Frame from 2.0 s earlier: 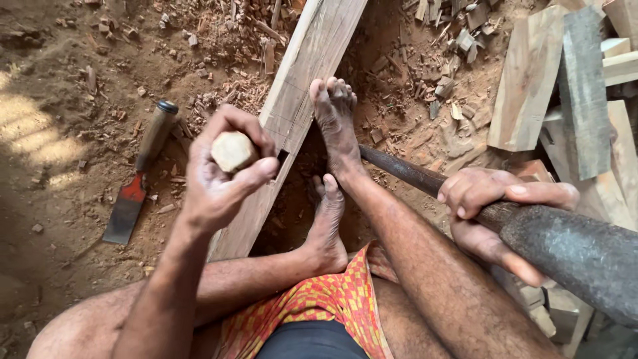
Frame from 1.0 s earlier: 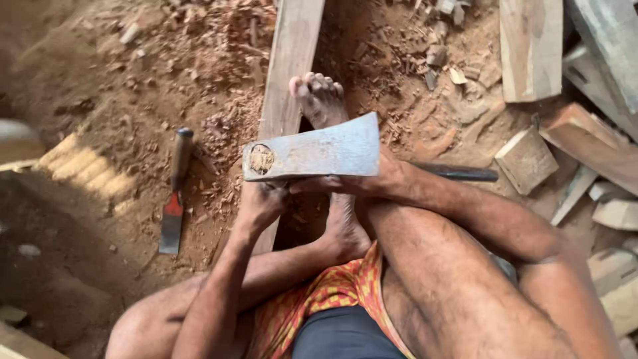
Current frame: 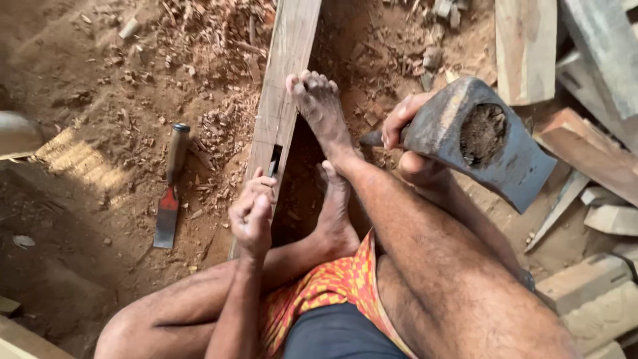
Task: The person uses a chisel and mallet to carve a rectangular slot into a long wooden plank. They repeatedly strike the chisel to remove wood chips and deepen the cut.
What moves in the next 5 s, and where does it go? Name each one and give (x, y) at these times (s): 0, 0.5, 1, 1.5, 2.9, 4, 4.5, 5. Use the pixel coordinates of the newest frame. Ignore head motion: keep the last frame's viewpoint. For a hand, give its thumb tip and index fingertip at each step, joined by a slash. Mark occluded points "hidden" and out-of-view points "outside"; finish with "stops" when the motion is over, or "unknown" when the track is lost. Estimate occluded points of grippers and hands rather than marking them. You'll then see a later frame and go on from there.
narrow chisel with pale wooden handle: (270, 175) (231, 160) (286, 171) (309, 150) (299, 137) (270, 190) (265, 190) (264, 187)
axe with steel head and dark handle: (459, 135) (484, 161) (459, 157) (474, 125) (523, 138) (537, 138) (500, 151) (464, 183)
left hand: (269, 197)/(274, 207) (275, 157)/(253, 153) (319, 171)/(297, 172) (325, 157)/(317, 152) (335, 81)/(344, 110) (313, 211)/(302, 224) (284, 212)/(283, 221) (270, 216)/(270, 217)
right hand: (304, 96)/(291, 79) (313, 101)/(295, 83) (321, 99)/(313, 83) (310, 88)/(305, 75) (316, 118)/(310, 114) (322, 97)/(316, 81) (311, 97)/(301, 89) (295, 102)/(284, 88)

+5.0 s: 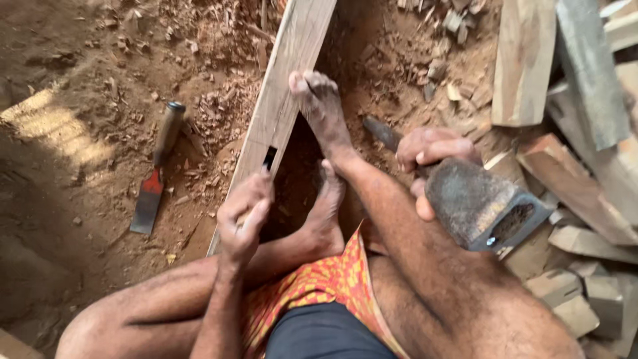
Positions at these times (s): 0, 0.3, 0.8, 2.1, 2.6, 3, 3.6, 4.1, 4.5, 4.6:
narrow chisel with pale wooden handle: (261, 179) (257, 188) (198, 162) (276, 162) (266, 169) (256, 175) (262, 159) (256, 188) (234, 164) (237, 160)
axe with steel head and dark handle: (459, 194) (448, 179) (484, 178) (340, 141) (365, 139) (470, 143) (456, 141) (448, 163) (488, 165) (498, 170)
left hand: (265, 210)/(265, 210) (257, 209)/(248, 183) (231, 164)/(206, 145) (298, 161)/(293, 141) (299, 139)/(304, 137) (288, 167)/(277, 181) (282, 158)/(273, 182) (252, 231)/(250, 238) (278, 161)/(256, 160) (278, 154)/(262, 156)
right hand: (300, 95)/(292, 79) (306, 89)/(292, 71) (318, 83)/(299, 70) (336, 134)/(327, 119) (330, 118)/(322, 106) (310, 75)/(307, 68) (301, 83)/(298, 79) (302, 90)/(295, 79) (326, 85)/(308, 73) (323, 92)/(306, 77)

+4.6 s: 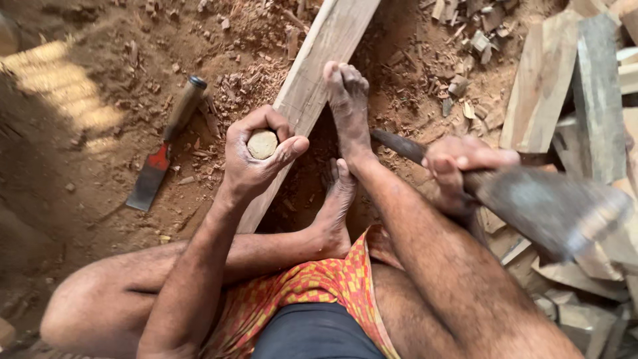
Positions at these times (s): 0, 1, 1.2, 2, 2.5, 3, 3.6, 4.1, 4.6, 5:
narrow chisel with pale wooden handle: (262, 146) (326, 105) (301, 127) (327, 93) (301, 140) (273, 186) (317, 125) (313, 118) (291, 104) (203, 160)
axe with steel head and dark handle: (508, 191) (416, 196) (459, 212) (445, 192) (555, 180) (438, 115) (545, 139) (538, 136) (512, 178) (481, 138)
left hand: (307, 145)/(288, 145) (314, 117)/(310, 127) (317, 126)/(298, 133) (331, 119)/(316, 127) (356, 148)/(341, 140) (343, 156)/(334, 147) (350, 111)/(336, 93) (354, 96)/(351, 96) (325, 109)/(301, 95) (249, 124)/(204, 93)
right hand: (343, 90)/(332, 73) (372, 145)/(368, 126) (408, 162)/(419, 144) (352, 95)/(355, 88) (348, 88)/(344, 80) (345, 96)/(349, 71) (338, 85)/(350, 48) (352, 77)/(351, 61) (360, 83)/(345, 56) (350, 72)/(326, 47)

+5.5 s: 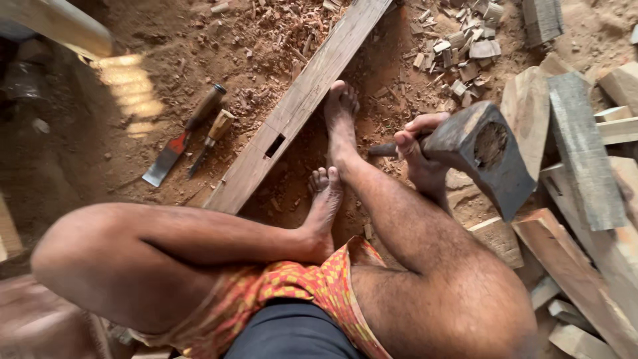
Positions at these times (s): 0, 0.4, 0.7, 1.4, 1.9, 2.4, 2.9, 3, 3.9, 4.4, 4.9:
axe with steel head and dark handle: (464, 145) (459, 138) (461, 116) (336, 104) (347, 116) (418, 136) (460, 156) (462, 153) (447, 211) (407, 185) (399, 187)
long wooden plank with rectangular slot: (287, 120) (283, 123) (264, 118) (262, 121) (260, 105) (296, 117) (290, 131) (287, 130) (295, 145) (301, 139) (305, 134)
left hand: (346, 215)/(332, 175) (335, 200)/(321, 167) (323, 181)/(324, 177) (329, 194)/(325, 169) (227, 237)/(221, 199) (138, 253)/(116, 224) (322, 185)/(319, 161) (280, 197)/(273, 162) (257, 222)/(249, 176) (271, 222)/(245, 169) (295, 148)/(312, 172)
right hand: (356, 97)/(335, 117) (335, 101)/(335, 95) (396, 116)/(403, 109) (336, 133)/(336, 115) (343, 117)/(347, 106) (384, 129)/(380, 111) (378, 140)/(387, 108) (364, 112)/(381, 104) (369, 99)/(390, 103) (344, 89)/(361, 83) (350, 101)/(356, 95)

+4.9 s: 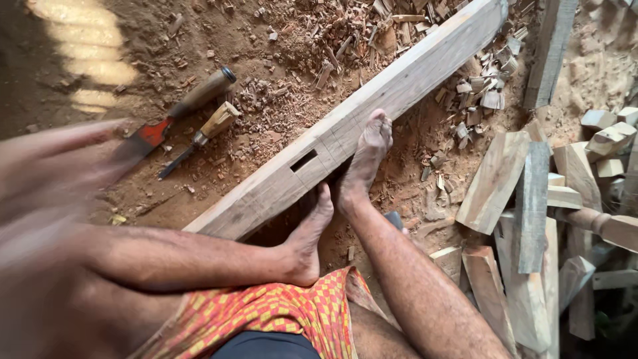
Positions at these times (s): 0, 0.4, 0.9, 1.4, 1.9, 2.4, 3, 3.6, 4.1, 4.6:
narrow chisel with pale wooden handle: (200, 139) (200, 139) (253, 118) (243, 138) stops
wide chisel with red neck and metal-capped handle: (164, 124) (164, 124) (164, 124) (164, 130) (306, 161) (350, 188) (346, 177) (370, 179) (349, 177) (342, 167)
axe with steel head and dark handle: (395, 221) (392, 222) (489, 235) (499, 286) (508, 279) (505, 244) (467, 210) (546, 271) (455, 203) (466, 243)
left hand: (317, 176)/(310, 187) (226, 131)/(226, 127) (281, 138)/(271, 121) (222, 94)/(212, 78) (377, 198)/(357, 170) (388, 211)/(370, 195) (383, 172)/(382, 159) (396, 198)/(360, 185) (364, 174)/(371, 162) (353, 183)/(326, 174)
right hand: (368, 121)/(370, 111) (381, 127)/(376, 125) (370, 115)/(363, 110) (361, 124)/(364, 115) (404, 171)/(406, 137) (512, 286)/(511, 215) (343, 155)/(361, 146) (330, 142)/(351, 131) (385, 222)/(414, 155) (364, 125)/(362, 123)

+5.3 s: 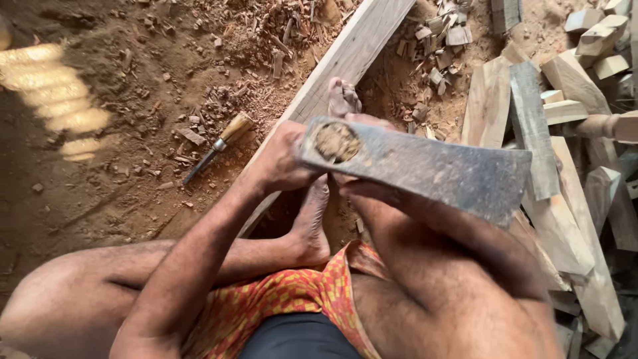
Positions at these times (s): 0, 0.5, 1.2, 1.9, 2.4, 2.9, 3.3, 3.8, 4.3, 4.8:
wide chisel with red neck and metal-capped handle: (302, 148) (336, 127) (324, 132) (295, 140) (326, 152) (324, 129) (304, 162) (301, 189) (275, 115) (166, 137)
axe with steel head and dark handle: (409, 165) (624, 160) (441, 144) (473, 162) (533, 190) (549, 151) (395, 133) (402, 151) (461, 196) (497, 216)
left hand: (336, 169)/(327, 161) (351, 138)/(344, 131) (341, 148)/(333, 141) (335, 153)/(318, 157) (357, 156)/(330, 155) (349, 134)/(344, 123) (334, 154)/(311, 157) (322, 159)/(314, 152) (339, 137)/(307, 145) (230, 100)/(222, 111)
right hand: (336, 102)/(332, 97) (308, 108)/(310, 105) (334, 135)/(338, 120) (317, 105)/(327, 97) (322, 115)/(329, 108) (319, 103)/(324, 99) (346, 127)/(346, 121) (334, 96)/(334, 94) (338, 100)/(335, 97) (339, 93)/(333, 101)

